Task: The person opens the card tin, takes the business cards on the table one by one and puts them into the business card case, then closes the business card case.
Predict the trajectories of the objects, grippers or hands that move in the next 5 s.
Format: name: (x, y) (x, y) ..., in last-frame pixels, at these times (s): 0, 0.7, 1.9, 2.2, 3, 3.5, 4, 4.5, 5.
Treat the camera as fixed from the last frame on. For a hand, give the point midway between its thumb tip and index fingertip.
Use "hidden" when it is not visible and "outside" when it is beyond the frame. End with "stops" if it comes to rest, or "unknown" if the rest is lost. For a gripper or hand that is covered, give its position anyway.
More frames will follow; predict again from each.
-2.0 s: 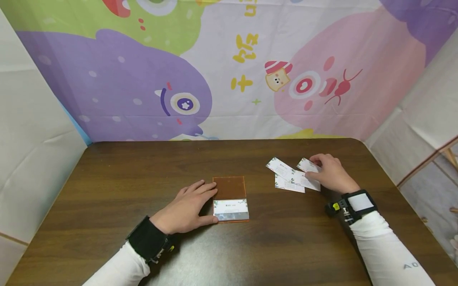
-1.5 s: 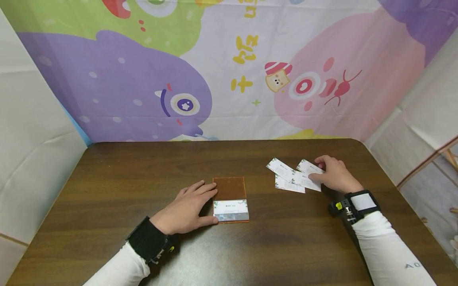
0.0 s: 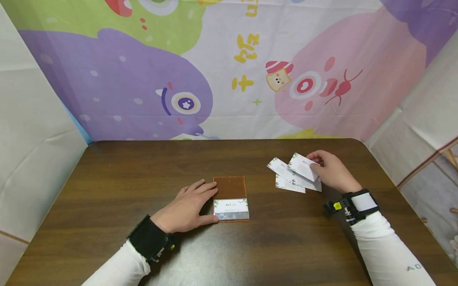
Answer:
white floral business card: (303, 167) (287, 167) (254, 177) (245, 181) (232, 192) (230, 201) (231, 204) (231, 208) (231, 208)
right hand: (303, 161) (287, 161) (255, 169) (247, 173) (234, 182) (233, 188) (234, 193) (233, 197) (233, 198)

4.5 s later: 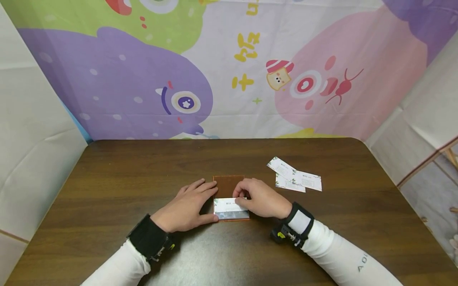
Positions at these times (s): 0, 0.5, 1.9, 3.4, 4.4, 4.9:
right hand: (233, 196) (233, 197) (269, 178) (302, 179) (306, 176) (301, 172)

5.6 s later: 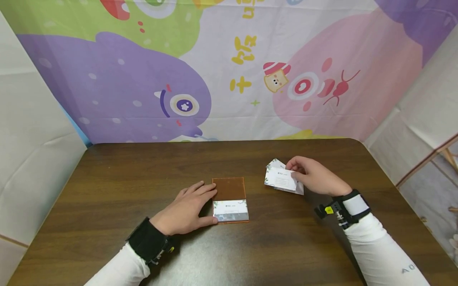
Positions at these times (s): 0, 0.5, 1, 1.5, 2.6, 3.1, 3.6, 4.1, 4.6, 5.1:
white floral business card: (281, 178) (269, 178) (258, 180) (246, 186) (230, 196) (230, 202) (230, 207) stops
right hand: (284, 171) (274, 171) (263, 172) (250, 177) (235, 185) (236, 190) (236, 195) (237, 199) (236, 201) (238, 195)

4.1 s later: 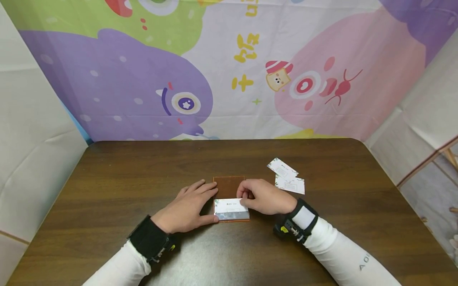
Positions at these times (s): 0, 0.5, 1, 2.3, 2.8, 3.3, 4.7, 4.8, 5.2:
white floral business card: (283, 168) (283, 168) (283, 168) (283, 168) (284, 168) (284, 169) (273, 169) (271, 169) (263, 169)
right hand: (238, 197) (237, 200) (239, 194) (269, 172) (278, 169) (281, 170) (276, 164) (274, 165) (267, 165)

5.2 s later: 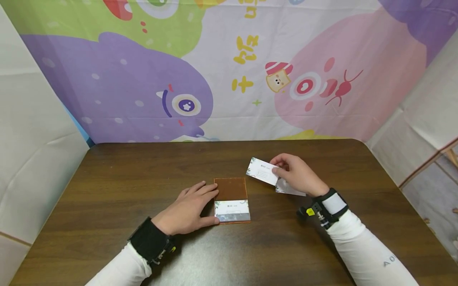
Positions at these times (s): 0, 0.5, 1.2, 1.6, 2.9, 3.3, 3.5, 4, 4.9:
white floral business card: (263, 171) (253, 175) (239, 185) (234, 190) (232, 205) (232, 208) stops
right hand: (268, 166) (258, 169) (243, 176) (238, 180) (236, 194) (237, 197) (236, 198) (238, 198) (261, 188)

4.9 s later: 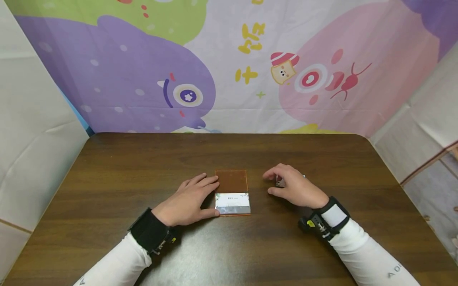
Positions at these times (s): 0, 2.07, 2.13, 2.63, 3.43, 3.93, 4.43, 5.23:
white floral business card: (283, 181) (293, 180) (293, 180) (291, 180) (285, 175) (275, 172) (264, 173) (247, 177)
right hand: (262, 182) (291, 180) (291, 180) (292, 175) (288, 167) (279, 165) (269, 164) (254, 168)

